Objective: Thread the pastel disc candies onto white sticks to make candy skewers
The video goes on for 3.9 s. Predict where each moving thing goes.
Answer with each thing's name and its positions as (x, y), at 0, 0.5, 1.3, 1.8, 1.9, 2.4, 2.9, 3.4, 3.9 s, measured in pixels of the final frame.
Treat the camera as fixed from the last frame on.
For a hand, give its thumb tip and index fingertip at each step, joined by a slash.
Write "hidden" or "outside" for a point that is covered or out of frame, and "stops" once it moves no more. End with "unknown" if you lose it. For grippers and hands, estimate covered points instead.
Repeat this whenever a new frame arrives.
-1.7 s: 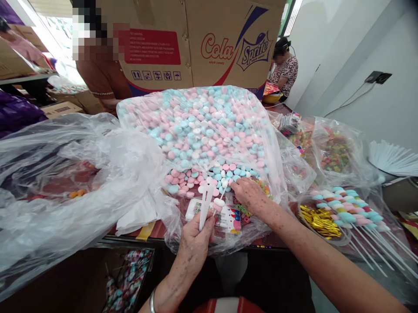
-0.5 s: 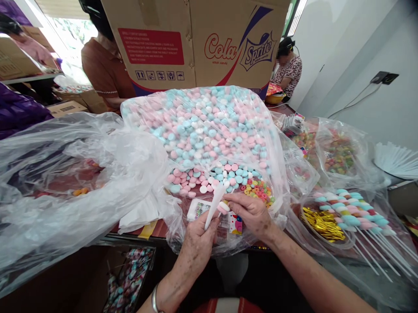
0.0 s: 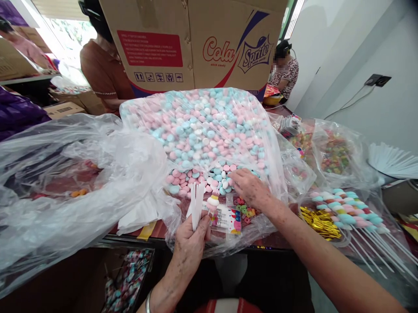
bunch of white sticks: (197, 203) (194, 204) (213, 207) (214, 205) (214, 206) (215, 207) (210, 206) (207, 204) (203, 203)
candy skewer with pink, white and blue discs: (212, 204) (210, 204) (221, 207) (221, 207) (221, 206) (221, 207) (219, 207) (217, 206) (214, 205)
yellow ring candy: (214, 197) (213, 197) (223, 202) (223, 201) (223, 201) (224, 203) (223, 202) (217, 207) (214, 206)
pink and white disc candies: hidden (227, 182) (233, 182) (232, 187) (232, 187) (232, 188) (226, 195) (220, 200) (217, 198)
left hand: (213, 215)/(211, 218) (210, 214)/(208, 216) (215, 217)/(219, 225) (214, 217)/(217, 228) (215, 216)/(216, 228) (215, 217)/(217, 228) (215, 217)/(217, 222) (215, 214)/(212, 229) (213, 214)/(212, 228)
right hand: (235, 182)/(228, 181) (229, 181)/(225, 182) (234, 182)/(235, 180) (233, 186)/(230, 180) (233, 186)/(230, 179) (232, 189)/(228, 180) (229, 198)/(220, 188) (229, 200)/(219, 188) (244, 196)/(243, 198)

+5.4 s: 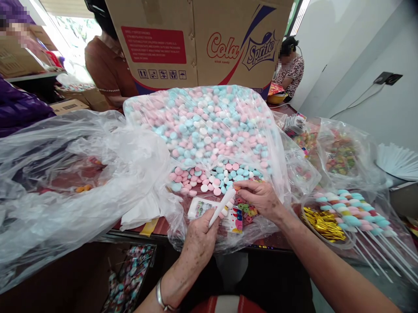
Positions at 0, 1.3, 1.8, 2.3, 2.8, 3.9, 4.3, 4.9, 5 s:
bunch of white sticks: (221, 207) (216, 206) (215, 207) (215, 205) (197, 199) (196, 201) (211, 205) (216, 205) (216, 206)
candy skewer with pink, white and blue discs: (226, 208) (225, 207) (226, 208) (226, 207) (214, 198) (212, 201) (220, 206) (226, 203) (226, 204)
yellow ring candy: hidden (224, 208) (226, 208) (224, 209) (213, 200) (211, 203) (219, 207) (224, 208) (223, 208)
pink and white disc candies: (230, 202) (228, 201) (229, 201) (227, 203) (215, 194) (214, 196) (222, 202) (227, 202) (227, 202)
orange ring candy: (236, 187) (235, 189) (236, 190) (230, 195) (218, 186) (217, 189) (226, 195) (231, 195) (231, 196)
blue disc candies: hidden hidden hidden hidden hidden (227, 184) (238, 183) (235, 188) (234, 189)
left hand: (220, 215)/(225, 216) (220, 215)/(222, 224) (222, 216)/(218, 235) (222, 215)/(219, 232) (215, 208)/(210, 222) (210, 210)/(208, 223) (213, 215)/(209, 232) (219, 215)/(217, 231) (219, 214)/(219, 228)
right hand: (236, 193)/(232, 187) (241, 194)/(232, 186) (242, 192)/(234, 186) (236, 201)/(224, 195) (237, 179)/(231, 177) (232, 192)/(227, 192) (237, 185)/(239, 182) (237, 190)/(232, 182) (237, 192)/(230, 182)

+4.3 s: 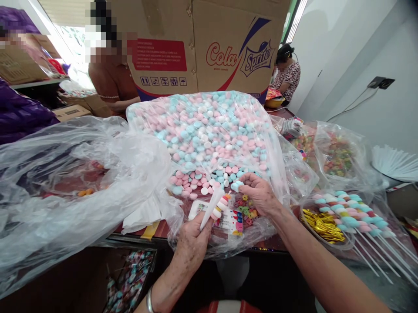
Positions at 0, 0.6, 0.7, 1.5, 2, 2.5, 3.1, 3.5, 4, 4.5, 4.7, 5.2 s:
bunch of white sticks: (212, 207) (217, 207) (216, 209) (212, 198) (211, 196) (195, 193) (198, 199) (192, 197) (189, 196) (193, 200) (192, 201) (190, 201)
candy skewer with pink, white and blue discs: (220, 208) (226, 205) (226, 206) (230, 200) (331, 184) (348, 192) (340, 203) (340, 203) (340, 203) hidden hidden hidden
yellow ring candy: (219, 210) (224, 210) (223, 210) (227, 205) hidden hidden hidden hidden hidden hidden hidden hidden
blue disc candies: (237, 185) (235, 190) (234, 191) (235, 189) (331, 168) (343, 184) (340, 194) (340, 194) (340, 194) hidden hidden hidden
red ring candy: hidden hidden hidden hidden hidden hidden hidden (258, 180) (248, 187) (199, 159) (156, 135) hidden
left hand: (213, 217)/(210, 235) (219, 217)/(218, 234) (219, 216)/(220, 230) (227, 211)/(224, 223) (234, 209)/(227, 209) (217, 205)/(215, 207) (215, 212)/(217, 218) (210, 210)/(214, 214) (210, 213)/(208, 213) (208, 213)/(209, 226) (207, 214)/(209, 224) (208, 212)/(207, 222)
right hand: (236, 187)/(239, 184) (237, 193)/(232, 184) (236, 194)/(229, 185) (235, 199)/(228, 181) (321, 180)/(314, 163) (339, 189)/(330, 184) (241, 201)/(240, 205) (258, 182)/(253, 182) (251, 188)/(250, 187) (242, 184)/(238, 187) (188, 152)/(172, 141) (227, 188)/(223, 190)

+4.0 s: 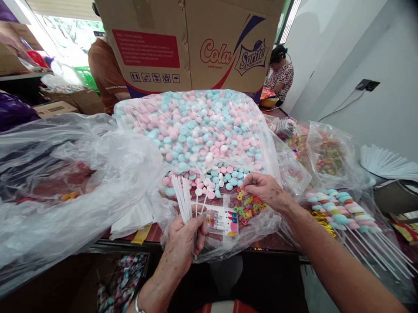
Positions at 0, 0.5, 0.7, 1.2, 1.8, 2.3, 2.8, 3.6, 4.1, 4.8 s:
bunch of white sticks: (184, 198) (188, 202) (187, 203) (184, 203) (183, 204) (184, 202) (187, 203) (209, 205) stops
candy skewer with pink and blue discs: (204, 203) (206, 209) (205, 209) (203, 207) (204, 201) (204, 205) (208, 204) (223, 206) stops
red ring candy: (244, 187) (193, 160) (145, 134) hidden hidden hidden hidden hidden hidden hidden
pink and blue disc candies: hidden hidden hidden hidden hidden (234, 197) (234, 197) (236, 187) (233, 191) (229, 194)
left hand: (205, 215)/(203, 215) (203, 215)/(204, 228) (203, 216)/(204, 226) (203, 214)/(202, 224) (202, 213)/(201, 219) (202, 215)/(202, 219) (205, 216)/(204, 220) (214, 219)/(216, 222) (213, 218)/(216, 227) (215, 220)/(218, 223)
right hand: (247, 189)/(246, 188) (238, 184)/(233, 187) (181, 153)/(163, 141) (223, 188)/(219, 191) (213, 198)/(209, 201) (241, 191)/(237, 189) (237, 197)/(235, 198) (234, 189)/(238, 187) (233, 191)/(234, 187) (230, 198)/(227, 188)

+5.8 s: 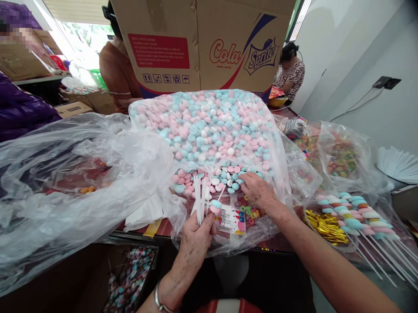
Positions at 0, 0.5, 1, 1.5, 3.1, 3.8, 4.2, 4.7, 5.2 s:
bunch of white sticks: (200, 199) (199, 200) (200, 201) (209, 199) hidden (205, 198) (206, 198) (216, 203) (208, 198)
candy skewer with pink and blue discs: (216, 204) (215, 205) (217, 205) (220, 207) hidden (220, 204) (220, 205) (226, 209) (222, 205)
pink and blue disc candies: (215, 207) (214, 208) (216, 207) (220, 208) hidden (218, 208) (218, 208) (224, 212) (220, 208)
blue disc candies: hidden (239, 178) (238, 181) (237, 183) (225, 200) (223, 199) (223, 198) (230, 204) (225, 200)
right hand: (243, 184)/(237, 182) (239, 181)/(234, 177) (240, 185)/(234, 186) (237, 185)/(232, 184) (233, 200)/(223, 190) (247, 197)/(243, 198) (236, 202)/(237, 208) (238, 192)/(235, 188) (240, 195)/(232, 194)

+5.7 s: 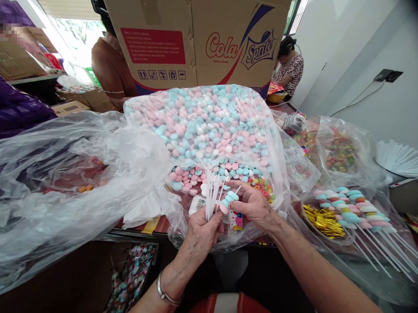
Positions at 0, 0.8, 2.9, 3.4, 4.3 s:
bunch of white sticks: (212, 197) (217, 194) (202, 195) (207, 195) (202, 195)
candy skewer with pink and blue discs: (227, 202) (231, 208) (212, 204) (217, 205) (217, 205)
pink and blue disc candies: (225, 206) (229, 209) (210, 206) (215, 207) (216, 206)
blue disc candies: (232, 197) (246, 198) hidden hidden hidden
yellow ring candy: hidden hidden (232, 185) (234, 187) (221, 199)
left hand: (225, 208)/(223, 221) (224, 212)/(218, 226) (209, 210)/(204, 226) (213, 210)/(209, 226) (215, 209)/(210, 224)
right hand: (228, 205)/(225, 186) (241, 207)/(240, 198) (231, 189)/(228, 189) (233, 193)/(231, 188) (243, 195)/(239, 196)

